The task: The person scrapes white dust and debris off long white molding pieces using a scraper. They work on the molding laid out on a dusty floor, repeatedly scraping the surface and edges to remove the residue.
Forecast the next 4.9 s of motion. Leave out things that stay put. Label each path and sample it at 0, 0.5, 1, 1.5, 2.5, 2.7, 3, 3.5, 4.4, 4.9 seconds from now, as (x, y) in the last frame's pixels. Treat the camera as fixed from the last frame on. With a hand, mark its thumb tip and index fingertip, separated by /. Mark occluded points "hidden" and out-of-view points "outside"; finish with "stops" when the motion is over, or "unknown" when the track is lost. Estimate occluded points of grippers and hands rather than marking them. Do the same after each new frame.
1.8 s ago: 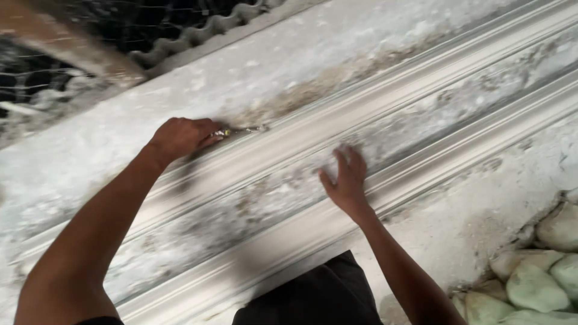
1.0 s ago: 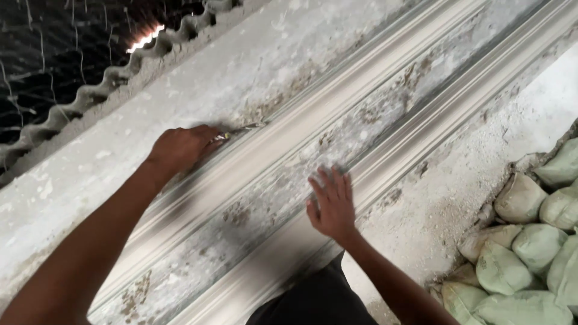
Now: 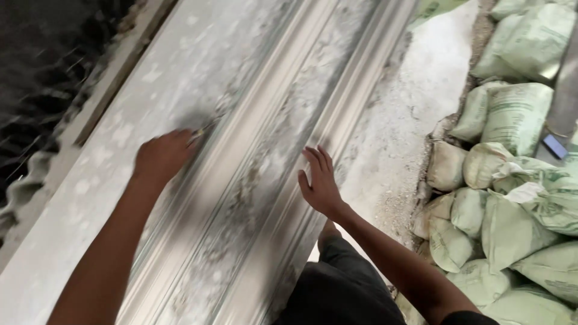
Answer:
metal scraper with purple handle: (204, 130) (191, 134) (287, 135) (299, 139) (261, 121) (264, 122) (251, 151) (265, 156) stops
left hand: (195, 146)/(190, 136) (198, 161)/(185, 159) (295, 157)/(291, 160) (303, 161)/(290, 154) (248, 133)/(246, 119) (249, 137)/(248, 123) (241, 163)/(239, 148) (255, 170)/(254, 155) (247, 172)/(251, 157) (257, 167)/(256, 154)
right hand: (300, 174)/(303, 153) (342, 159)/(333, 155) (368, 146)/(359, 140) (358, 146)/(352, 138) (340, 144)/(331, 126) (339, 145)/(329, 127) (341, 147)/(331, 129) (368, 145)/(362, 123) (412, 88)/(413, 63) (411, 86)/(412, 62)

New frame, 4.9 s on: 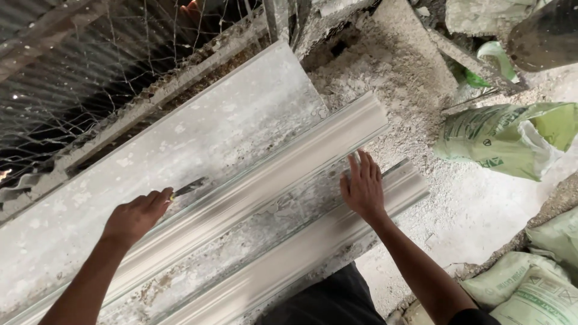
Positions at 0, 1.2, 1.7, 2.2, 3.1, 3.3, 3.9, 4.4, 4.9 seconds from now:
metal scraper with purple handle: (179, 192) (309, 95) (157, 263) outside outside outside outside outside outside
left hand: (167, 204)/(171, 192) (308, 95)/(294, 107) (161, 281)/(158, 276) outside outside outside outside outside outside
right hand: (344, 176)/(351, 154) (352, 176)/(361, 154) (333, 175)/(336, 168) outside outside outside outside outside outside

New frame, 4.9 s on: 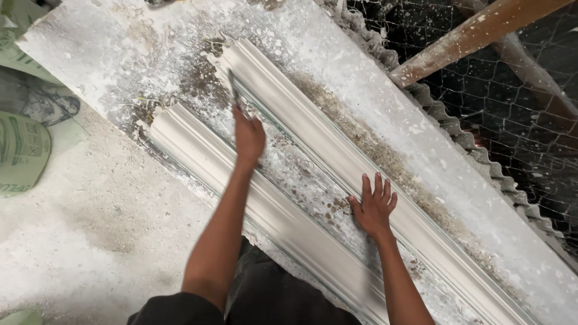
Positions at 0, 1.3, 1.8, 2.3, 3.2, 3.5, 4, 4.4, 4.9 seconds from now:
metal scraper with purple handle: (235, 95) (218, 72) (212, 63) (265, 140) (274, 122) (309, 153) (343, 182) (409, 240) (407, 237)
left hand: (261, 121)/(238, 105) (238, 111)/(222, 95) (220, 89)/(208, 86) (239, 145)/(246, 137) (247, 122)/(262, 129) (283, 154)/(296, 158) (316, 184)/(326, 186) (386, 241)/(393, 241) (387, 242)/(394, 242)
right hand: (351, 197)/(365, 176) (349, 190)/(363, 169) (349, 190)/(363, 169) (349, 204)/(369, 188) (309, 239)/(350, 245) (306, 241)/(350, 247) (315, 254)/(358, 260) (388, 298)/(405, 286) outside

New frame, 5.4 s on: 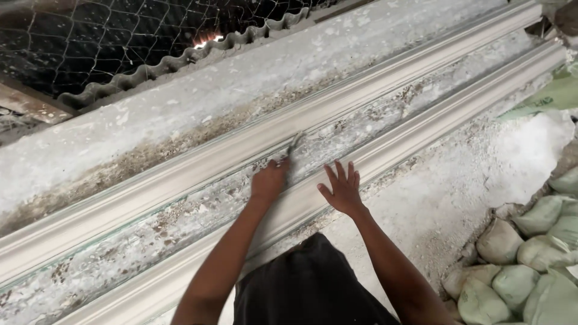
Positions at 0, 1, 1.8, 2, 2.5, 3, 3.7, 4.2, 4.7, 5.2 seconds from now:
metal scraper with purple handle: (290, 151) (340, 107) (364, 100) (365, 99) (455, 54) (420, 69) (461, 47) (467, 45) (457, 50) (483, 41)
left hand: (280, 172)/(287, 164) (332, 127)/(338, 119) (354, 115)/(362, 110) (357, 114)/(363, 109) (449, 70)/(449, 65) (421, 82)/(420, 80) (455, 64)/(458, 58) (461, 60)/(463, 56) (454, 63)/(456, 59) (479, 59)/(482, 48)
right hand: (318, 186)/(326, 166) (440, 91)/(439, 77) (441, 99)/(442, 81) (441, 98)/(442, 81) (486, 79)/(485, 62) (505, 48)/(503, 36) (512, 57)/(512, 46) (507, 63)/(506, 51) (504, 65)/(503, 53) (515, 64)/(523, 42)

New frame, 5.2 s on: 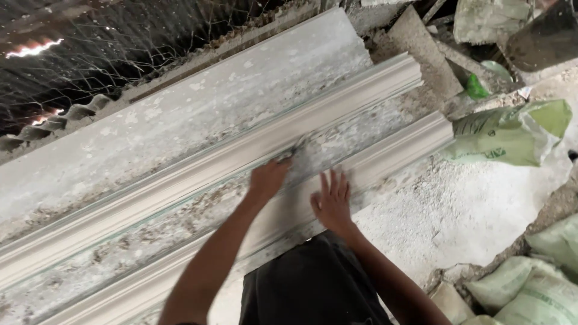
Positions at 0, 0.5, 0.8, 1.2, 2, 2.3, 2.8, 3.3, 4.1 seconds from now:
metal scraper with purple handle: (291, 153) (333, 145) (307, 156) (353, 145) (369, 133) (370, 136) (381, 131) (393, 119) (392, 121)
left hand: (282, 176)/(287, 164) (320, 161)/(324, 160) (302, 174)/(307, 167) (343, 162)/(348, 156) (363, 153)/(368, 145) (363, 157)/(368, 147) (374, 150)/(379, 140) (391, 133)/(393, 130) (388, 137)/(392, 129)
right hand: (313, 195)/(323, 171) (383, 152)/(388, 134) (388, 151)/(395, 132) (394, 147)/(397, 130) (402, 147)/(402, 131) (404, 147)/(403, 133) (401, 151)/(401, 136) (395, 153)/(396, 139) (402, 149)/(400, 139)

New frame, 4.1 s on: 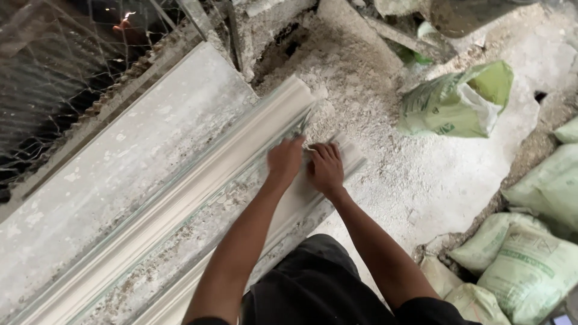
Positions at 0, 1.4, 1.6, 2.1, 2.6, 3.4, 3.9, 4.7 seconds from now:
metal scraper with purple handle: (300, 132) (274, 151) (282, 155) (301, 165) (208, 270) outside outside outside
left hand: (296, 150)/(302, 141) (263, 164)/(269, 163) (278, 166)/(277, 155) (295, 174)/(290, 174) (223, 292)/(216, 283) outside outside outside
right hand: (311, 162)/(307, 153) (331, 193)/(327, 185) (326, 184)/(322, 176) (339, 183)/(334, 176) (292, 238)/(301, 243) outside outside outside

